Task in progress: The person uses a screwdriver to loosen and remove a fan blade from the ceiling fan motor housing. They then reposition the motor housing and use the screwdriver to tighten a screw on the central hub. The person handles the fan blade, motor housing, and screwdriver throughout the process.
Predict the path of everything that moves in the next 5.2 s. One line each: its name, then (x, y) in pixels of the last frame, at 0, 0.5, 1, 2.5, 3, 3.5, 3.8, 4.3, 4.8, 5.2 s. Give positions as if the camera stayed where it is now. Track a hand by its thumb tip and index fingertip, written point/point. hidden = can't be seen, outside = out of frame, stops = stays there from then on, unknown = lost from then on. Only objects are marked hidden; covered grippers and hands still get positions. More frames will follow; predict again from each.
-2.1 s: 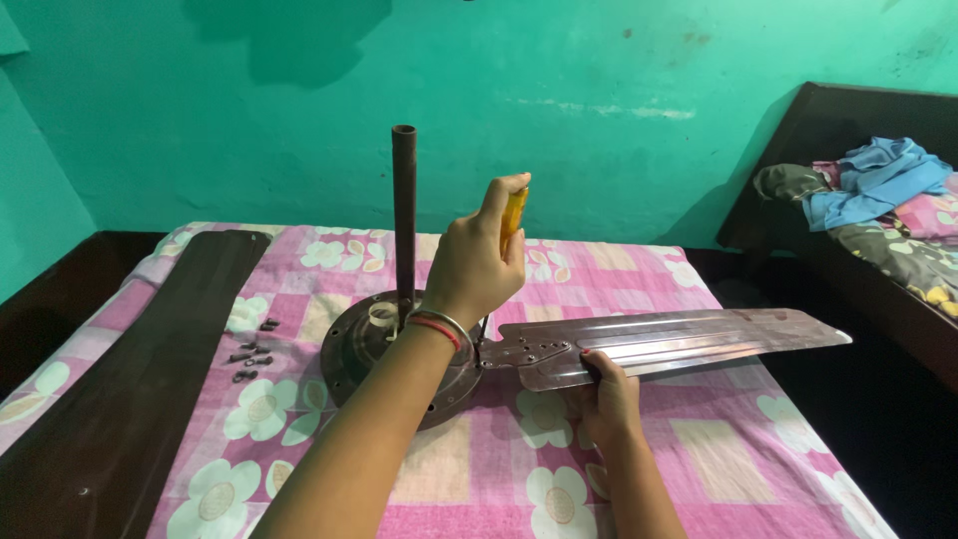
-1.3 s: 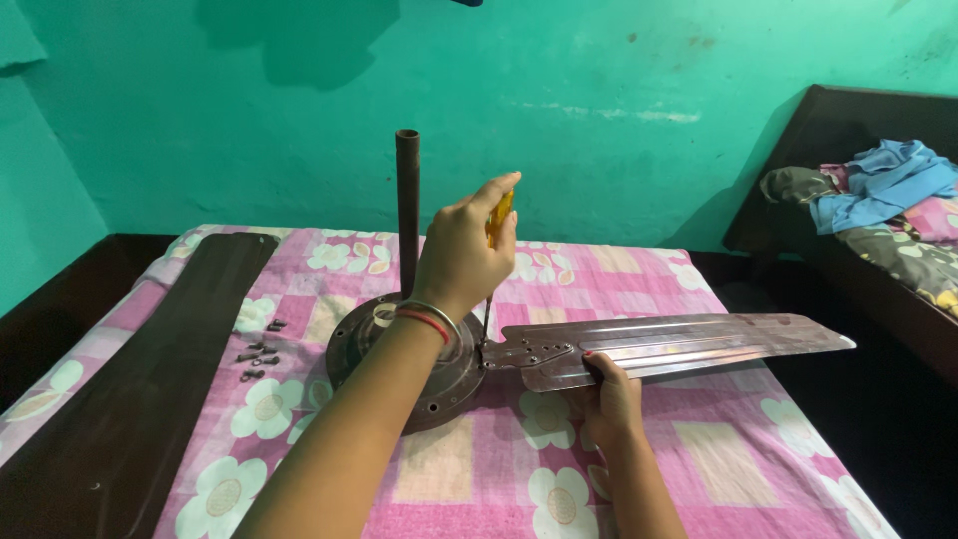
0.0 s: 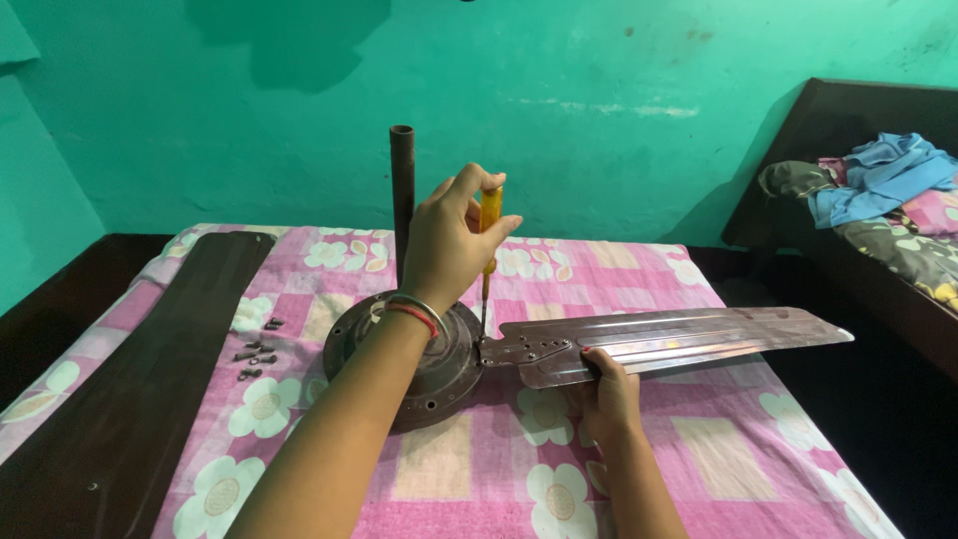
yellow-handled screwdriver: (489, 240) (496, 226) (500, 234) (516, 231) (503, 231) (496, 232) (486, 236) (480, 244) (466, 258) (409, 289)
brown metal fan blade: (666, 340) (667, 340) (666, 340) (670, 340) (668, 340) (663, 341) (656, 347) stops
left hand: (516, 221)/(494, 187) (516, 217)/(514, 176) (518, 222)/(517, 177) (519, 240)/(526, 173) (524, 242)/(517, 175) (519, 243)/(508, 174) (511, 243)/(494, 171) (507, 247)/(489, 176) (497, 263)/(467, 202) (433, 289)/(375, 242)
right hand: (589, 349)/(591, 345) (588, 351)/(594, 345) (588, 351)/(593, 345) (590, 351)/(589, 350) (589, 351)/(586, 351) (589, 352)/(593, 348) (586, 352)/(584, 355) (598, 349)/(680, 370) (489, 367)/(488, 317) (492, 365)/(486, 325)

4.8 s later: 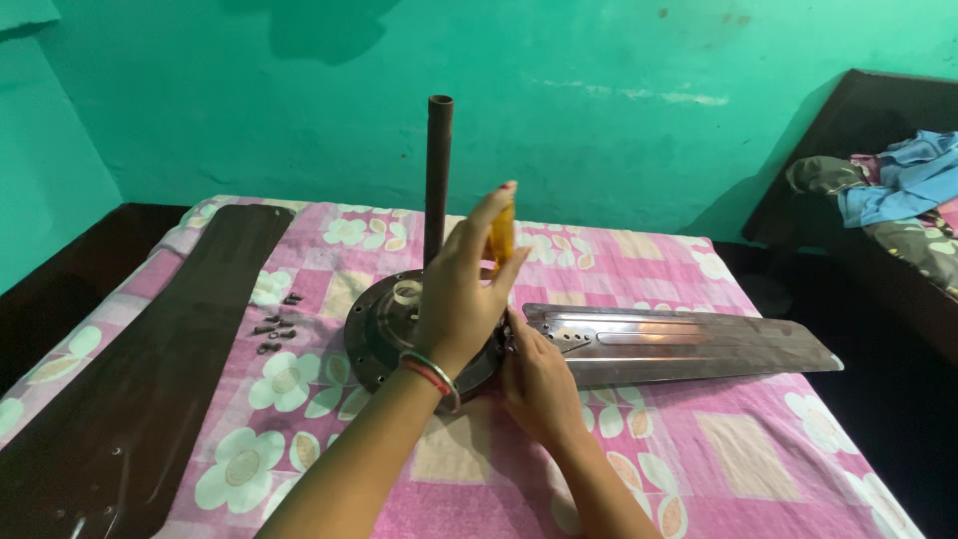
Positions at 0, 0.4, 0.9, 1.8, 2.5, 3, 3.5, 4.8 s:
yellow-handled screwdriver: (503, 244) (443, 278) (433, 296) (461, 321) (529, 413) (539, 417) stops
left hand: (530, 251)/(505, 186) (461, 275)/(404, 225) (442, 282)/(378, 242) (472, 321)/(426, 280) (512, 422)/(518, 408) (465, 334)/(459, 328) (221, 345)/(206, 319) (324, 368)/(324, 341)
right hand: (511, 356)/(511, 306) (514, 355)/(509, 314) (519, 354)/(506, 323) (534, 352)/(527, 339) (651, 332)/(641, 328) (502, 352)/(508, 337) (304, 352)/(296, 335) (533, 345)/(559, 311)

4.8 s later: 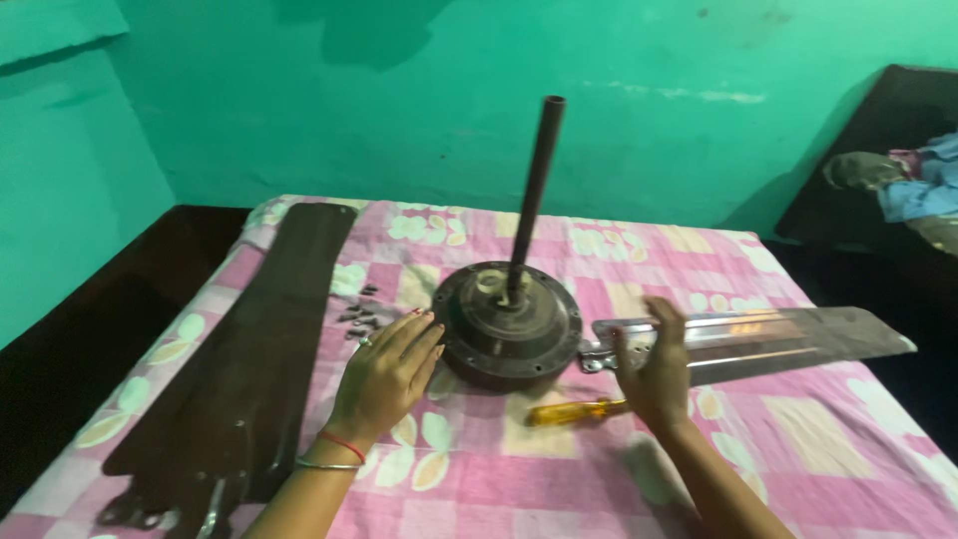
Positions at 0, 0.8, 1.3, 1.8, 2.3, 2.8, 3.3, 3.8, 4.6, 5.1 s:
brown metal fan blade: (741, 343) (778, 346) (762, 352) (759, 326) (738, 288) (562, 156) (298, 222) (270, 345) (256, 367) (281, 360)
left hand: (438, 351)/(437, 326) (696, 336)/(688, 336) (690, 323)/(653, 325) (748, 306)/(697, 290) (696, 275)/(645, 288) (490, 228)/(461, 253) (233, 235)/(223, 264) (223, 336)/(205, 375) (182, 338)/(168, 326) (262, 347)/(226, 314)
right hand: (619, 334)/(647, 301) (747, 351)/(810, 367) (754, 355)/(808, 369) (742, 352)/(771, 351) (746, 328)/(741, 311) (595, 247)/(594, 196) (350, 229)/(354, 192) (312, 320)/(309, 315) (309, 333)/(304, 311) (328, 359)/(330, 315)

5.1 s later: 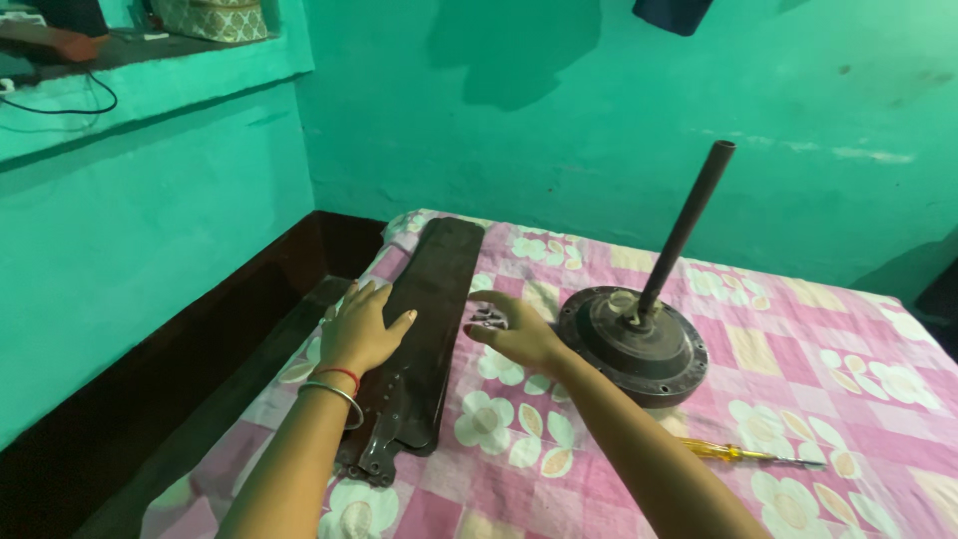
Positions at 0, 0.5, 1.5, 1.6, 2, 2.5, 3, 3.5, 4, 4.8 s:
left hand: (411, 317)/(386, 287) (474, 307)/(443, 278) (569, 319)/(561, 303) (567, 318)/(563, 303) (574, 300)/(570, 301) (583, 349)/(551, 336) (567, 323)/(558, 310) (555, 318)/(549, 320) (566, 320)/(554, 308) (573, 323)/(565, 309)
right hand: (470, 332)/(471, 298) (618, 329)/(612, 317) (698, 332)/(677, 337) (697, 333)/(678, 340) (706, 336)/(686, 332) (702, 333)/(680, 348) (711, 345)/(696, 333) (704, 338)/(684, 340) (705, 357)/(686, 360) (715, 349)/(693, 357)

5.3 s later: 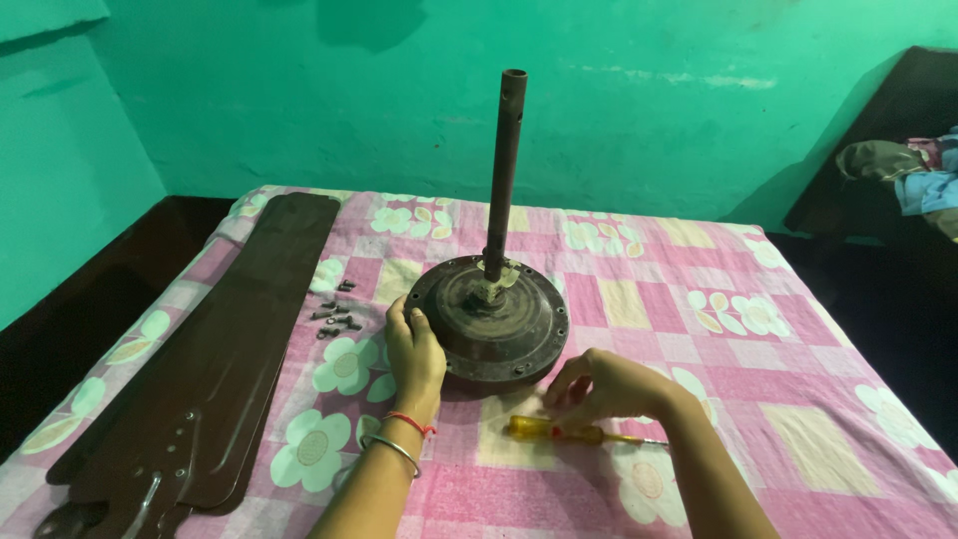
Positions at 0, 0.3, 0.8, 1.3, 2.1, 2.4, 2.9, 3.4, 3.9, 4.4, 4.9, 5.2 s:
yellow-handled screwdriver: (581, 434) (585, 433) (608, 327) (665, 268) (566, 314) (578, 298) (570, 304) (573, 304) (589, 313) (564, 362) stops
left hand: (416, 310)/(411, 295) (416, 310)/(411, 295) (417, 309)/(411, 294) (418, 309)/(411, 295) (429, 304)/(406, 279) (513, 326)/(480, 274) (491, 294)/(484, 280) (500, 291)/(492, 267) (499, 292)/(491, 271) (492, 292)/(488, 263) stops
right hand: (562, 431)/(548, 405) (563, 431)/(550, 413) (614, 346)/(618, 329) (675, 261)/(729, 248) (572, 331)/(574, 305) (579, 314)/(582, 297) (571, 320)/(568, 307) (565, 322)/(562, 307) (583, 334)/(588, 309) (569, 388)/(570, 357) stops

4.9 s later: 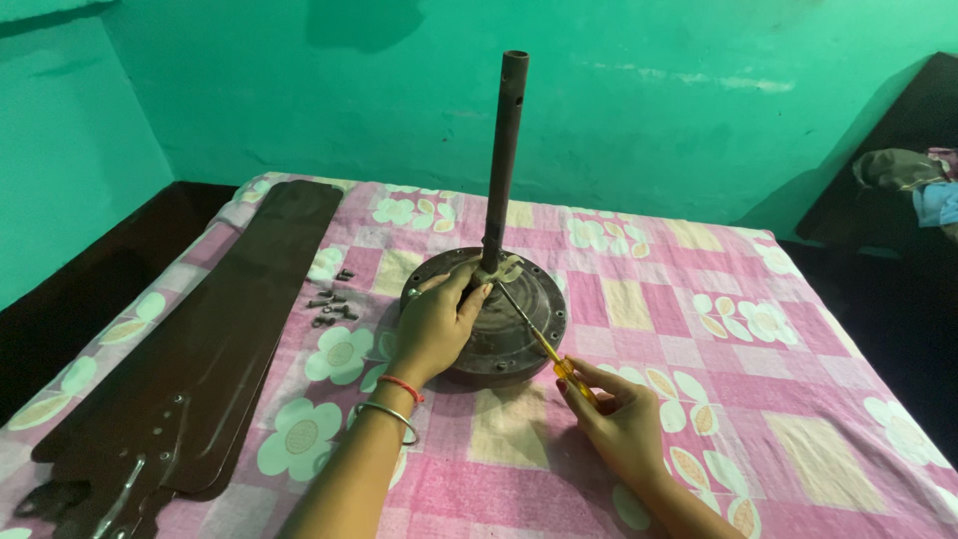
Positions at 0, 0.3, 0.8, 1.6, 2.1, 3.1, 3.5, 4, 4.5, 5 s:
right hand: (566, 388)/(570, 360) (565, 388)/(570, 359) (586, 389)/(567, 351) (601, 382)/(578, 367) (582, 394)/(579, 364) (600, 370)/(576, 377) (592, 378)/(575, 365) (576, 392)/(577, 367) (576, 391)/(576, 365) (590, 388)/(571, 372)

